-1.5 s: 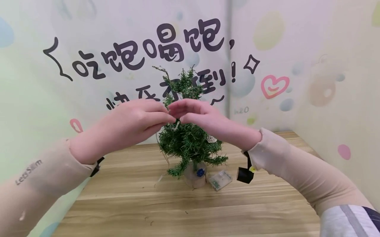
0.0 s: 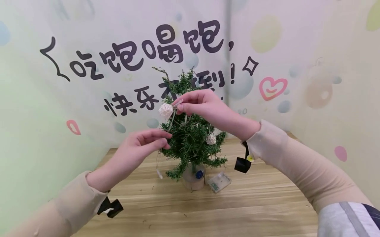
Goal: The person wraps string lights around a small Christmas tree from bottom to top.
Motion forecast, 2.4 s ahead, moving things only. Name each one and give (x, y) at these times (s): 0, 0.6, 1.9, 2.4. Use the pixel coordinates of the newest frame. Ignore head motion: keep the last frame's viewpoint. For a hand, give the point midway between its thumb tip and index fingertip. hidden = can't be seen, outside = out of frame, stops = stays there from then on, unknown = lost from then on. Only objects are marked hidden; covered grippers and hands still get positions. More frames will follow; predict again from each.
string lights with white woven balls: (167, 111) (168, 105) (210, 88) (214, 82)
left hand: (169, 138) (150, 120) (185, 58) (187, 53)
right hand: (175, 108) (173, 97) (210, 94) (214, 86)

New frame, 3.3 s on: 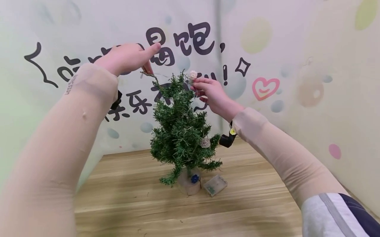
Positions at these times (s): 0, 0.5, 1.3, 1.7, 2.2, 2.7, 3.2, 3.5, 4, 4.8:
string lights with white woven balls: (192, 76) (178, 89) (159, 101) (163, 103) (174, 99) (169, 101) (168, 102) stops
left hand: (154, 61) (141, 75) (151, 102) (184, 86) (193, 61) (178, 61) (162, 72) (163, 67) (168, 63) (165, 81)
right hand: (192, 83) (182, 83) (185, 84) (186, 82) (192, 83) (171, 87) (164, 92) (166, 81) (184, 73) (181, 90)

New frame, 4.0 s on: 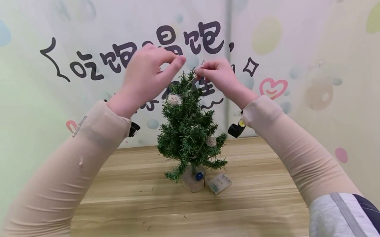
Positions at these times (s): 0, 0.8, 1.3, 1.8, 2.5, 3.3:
left hand: (181, 62) (175, 80) (173, 89) (171, 97) (171, 86) (173, 107)
right hand: (194, 72) (190, 88) (191, 89) (196, 90) (203, 93) (203, 94)

